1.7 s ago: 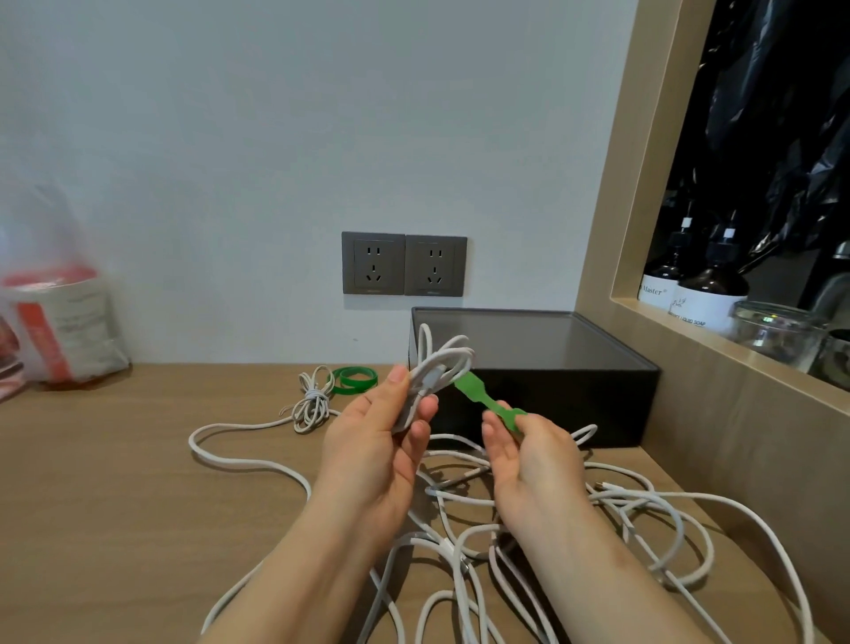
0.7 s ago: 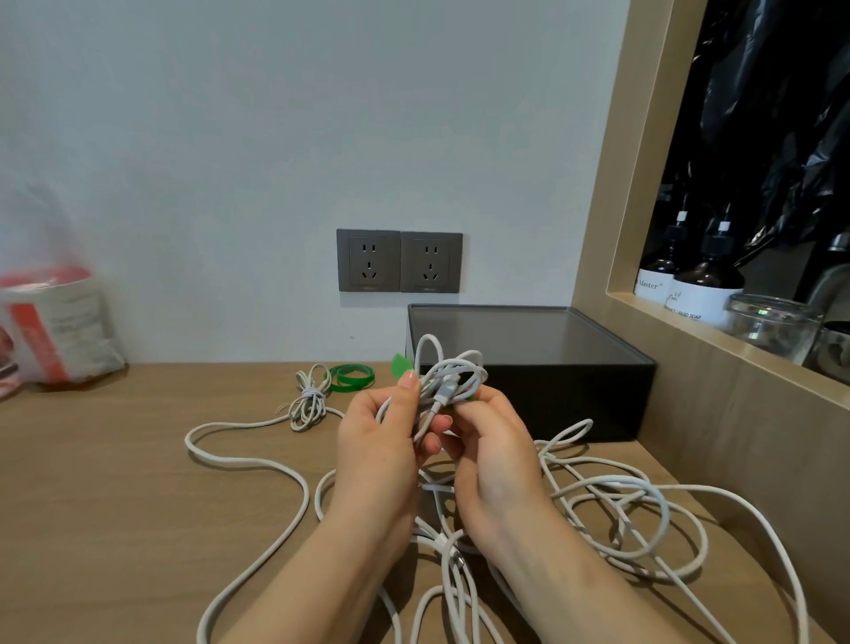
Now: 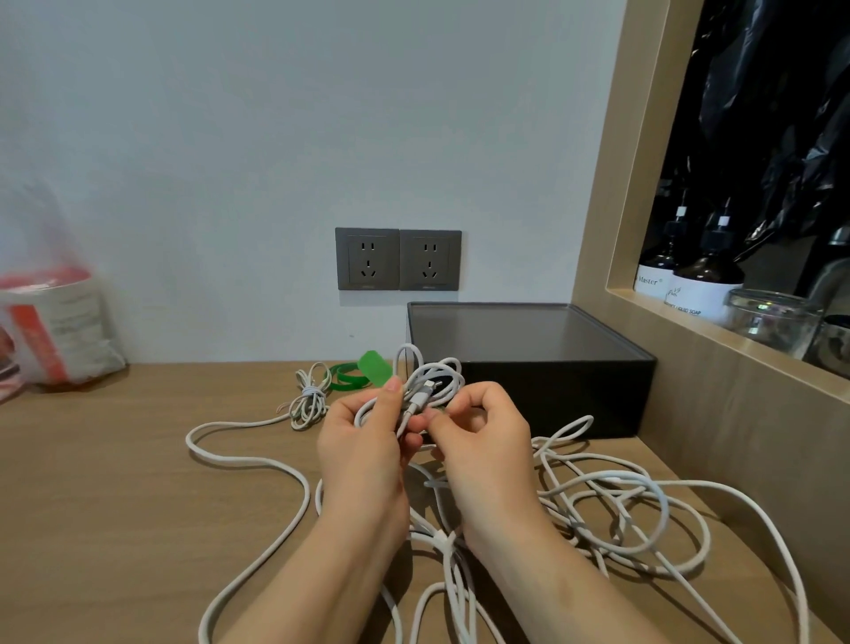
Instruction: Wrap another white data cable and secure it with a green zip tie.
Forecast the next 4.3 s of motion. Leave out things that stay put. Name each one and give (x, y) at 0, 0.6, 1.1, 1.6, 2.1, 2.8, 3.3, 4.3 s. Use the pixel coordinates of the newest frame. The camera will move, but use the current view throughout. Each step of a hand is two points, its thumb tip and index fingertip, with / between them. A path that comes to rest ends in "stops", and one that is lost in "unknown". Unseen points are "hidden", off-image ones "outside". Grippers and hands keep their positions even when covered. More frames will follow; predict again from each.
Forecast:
coiled white data cable: (414, 388) (400, 378) (389, 406) (404, 409) (411, 415) (402, 412) (416, 414) (397, 417)
green tie strap: (377, 369) (389, 388) (413, 392) (429, 400) (442, 404) (424, 408) (427, 414) (412, 408)
left hand: (396, 375)/(395, 390) (379, 367)/(370, 383) (413, 388)/(398, 403) (420, 390)/(435, 390) (445, 415)/(440, 408) (427, 416)/(428, 401) (426, 404)/(431, 396) (403, 395)/(410, 392)
right hand: (427, 409)/(437, 409) (420, 419)/(392, 379) (423, 418)/(412, 414) (426, 409)/(416, 407) (437, 398)/(430, 398) (425, 406)/(413, 398) (428, 399)/(418, 403) (425, 401)/(431, 392)

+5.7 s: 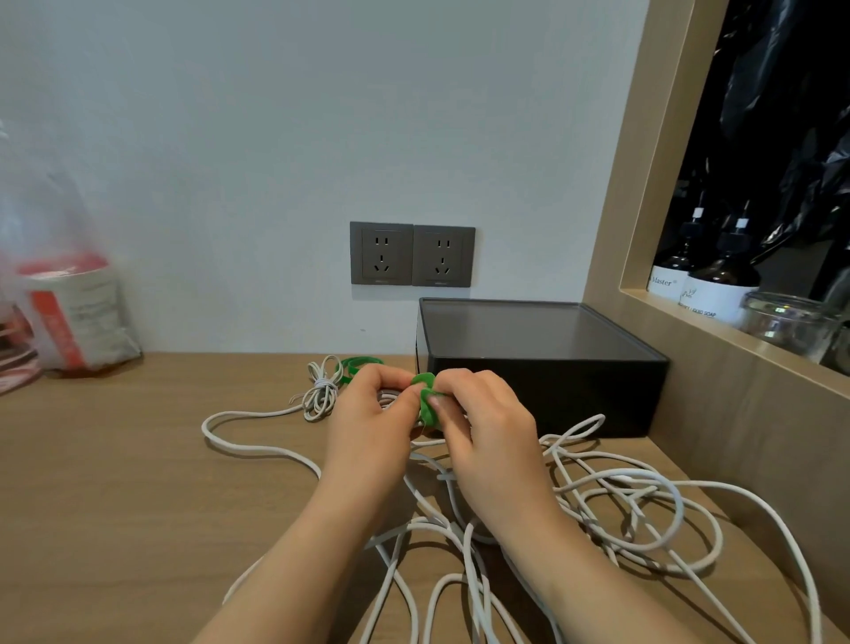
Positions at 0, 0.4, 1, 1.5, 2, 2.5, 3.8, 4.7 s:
coiled white data cable: (402, 401) (421, 417) (438, 423) (445, 395) (456, 405) (457, 404) (303, 349) (302, 345)
green tie strap: (426, 398) (439, 412) (447, 412) (459, 390) (458, 395) (451, 395) (302, 357) (300, 341)
small bundled white cable: (323, 386) (323, 386) (323, 386) (323, 386) (323, 386) (323, 386) (323, 386) (320, 341)
left hand: (417, 385)/(422, 383) (425, 398)/(439, 399) (454, 427)/(449, 401) (441, 393)/(419, 360) (449, 392)/(461, 386) (450, 405)/(465, 403) (293, 356)/(292, 344) (302, 345)/(292, 350)
right hand: (431, 395)/(419, 390) (436, 405)/(431, 404) (442, 401)/(457, 384) (458, 377)/(454, 382) (457, 379)/(453, 413) (456, 381)/(451, 420) (388, 380)/(379, 388) (373, 361)/(368, 344)

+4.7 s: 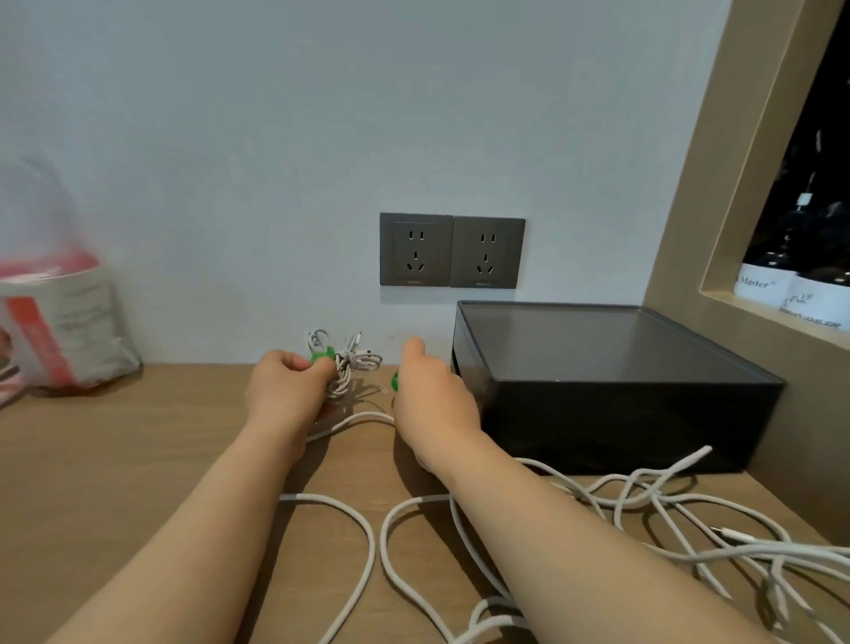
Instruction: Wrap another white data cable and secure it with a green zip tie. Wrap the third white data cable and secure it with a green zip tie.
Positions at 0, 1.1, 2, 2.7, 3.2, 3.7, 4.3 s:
coiled white data cable: (325, 359) (418, 386) stops
green tie strap: (324, 355) (419, 379) stops
small bundled white cable: (353, 359) (437, 378) stops
roll of green ties: (397, 382) (472, 440) stops
long white data cable: (325, 502) outside outside (494, 532) (570, 525) (583, 421) (507, 384)
tangled white data cable: (717, 538) (710, 547) (793, 588) outside stops
left hand: (327, 359)/(314, 365) outside/(638, 630) (477, 589)/(520, 624) (494, 402)/(518, 411) (481, 273)/(547, 276) (565, 460)/(517, 417) (436, 382)/(452, 412)
right hand: (412, 379)/(404, 358) outside/(641, 584) outside (646, 613)/(630, 524) (672, 442)/(682, 528) (670, 393)/(664, 449) (590, 404)/(596, 465)

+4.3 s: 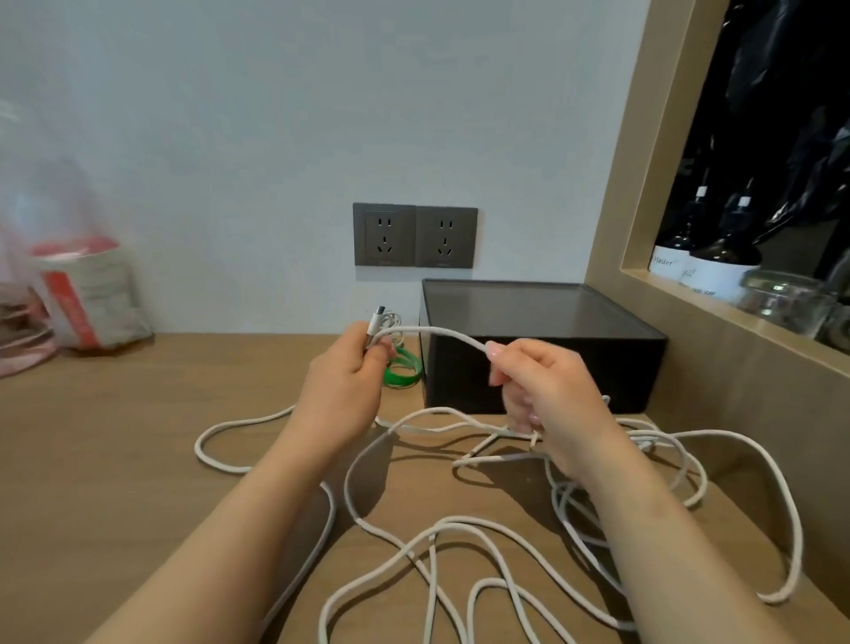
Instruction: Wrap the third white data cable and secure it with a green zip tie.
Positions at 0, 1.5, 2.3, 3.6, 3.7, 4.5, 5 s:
long white data cable: (432, 331) (407, 373) (358, 406) (444, 417) (450, 446) (430, 397) (414, 367)
left hand: (382, 332)/(392, 352) (389, 314)/(408, 329) (320, 308)/(363, 322) (378, 332)/(395, 342) (394, 344)/(405, 351) (443, 421)/(424, 370) (417, 383)/(430, 394)
right hand: (489, 343)/(489, 385) (413, 391)/(409, 397) (530, 338)/(517, 345) (541, 322)/(525, 300) (527, 355)/(505, 331) (457, 373)/(499, 402) (488, 351)/(482, 363)

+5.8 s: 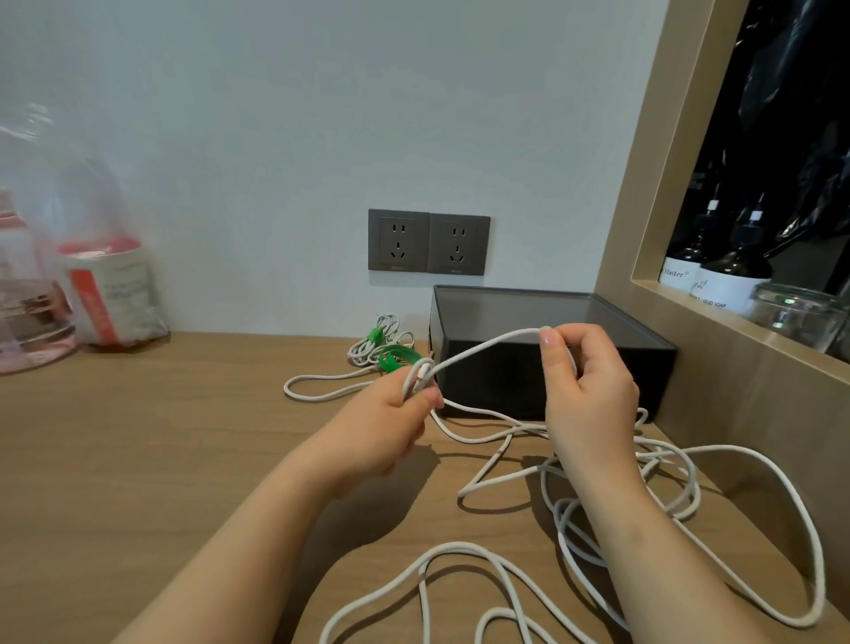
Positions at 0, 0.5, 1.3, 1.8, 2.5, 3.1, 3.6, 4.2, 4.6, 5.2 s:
long white data cable: (430, 372) (415, 317) (380, 393) (352, 397) (360, 419) (441, 404) (427, 391) (401, 364) (399, 362) (385, 364)
left hand: (438, 384)/(445, 402) (383, 325)/(396, 372) (356, 323)/(393, 347) (336, 327)/(354, 335) (366, 332)/(371, 339) (468, 465)/(449, 388) (426, 406)/(430, 403) (418, 357)/(417, 389) (432, 349)/(418, 379) (427, 345)/(403, 352)
right hand: (543, 329)/(537, 342) (484, 363)/(472, 343) (414, 432)/(384, 410) (422, 437)/(436, 450) (590, 316)/(585, 359) (522, 357)/(514, 373) (534, 338)/(525, 370) (516, 344)/(497, 353) (493, 356)/(484, 361) (428, 407)/(422, 401)

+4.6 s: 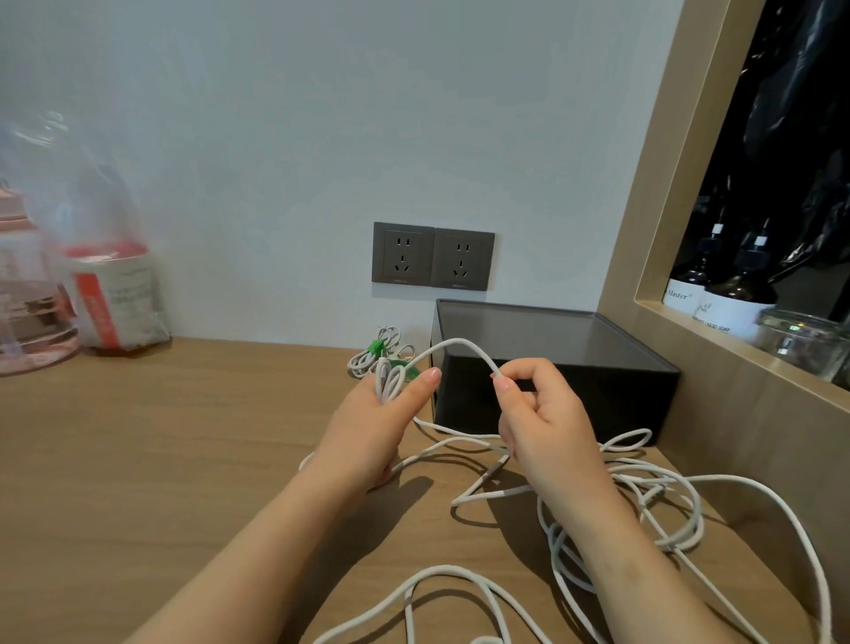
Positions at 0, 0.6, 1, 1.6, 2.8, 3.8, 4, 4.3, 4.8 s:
long white data cable: (398, 377) (385, 379) (364, 400) (343, 401) (370, 408) (410, 410) (424, 421) (429, 417) (400, 384)
left hand: (432, 365)/(418, 394) (427, 361)/(404, 366) (345, 341)/(373, 353) (346, 330)/(354, 341) (376, 340)/(381, 337) (467, 443)/(442, 407) (464, 456)/(452, 440) (458, 422)/(461, 435) (419, 370)/(420, 393)
right hand: (494, 374)/(485, 379) (426, 425)/(420, 418) (404, 447)/(388, 430) (511, 382)/(490, 377) (488, 390)/(470, 404) (499, 373)/(492, 377) (495, 373)/(489, 375) (502, 373)/(497, 371) (572, 354)/(567, 357)

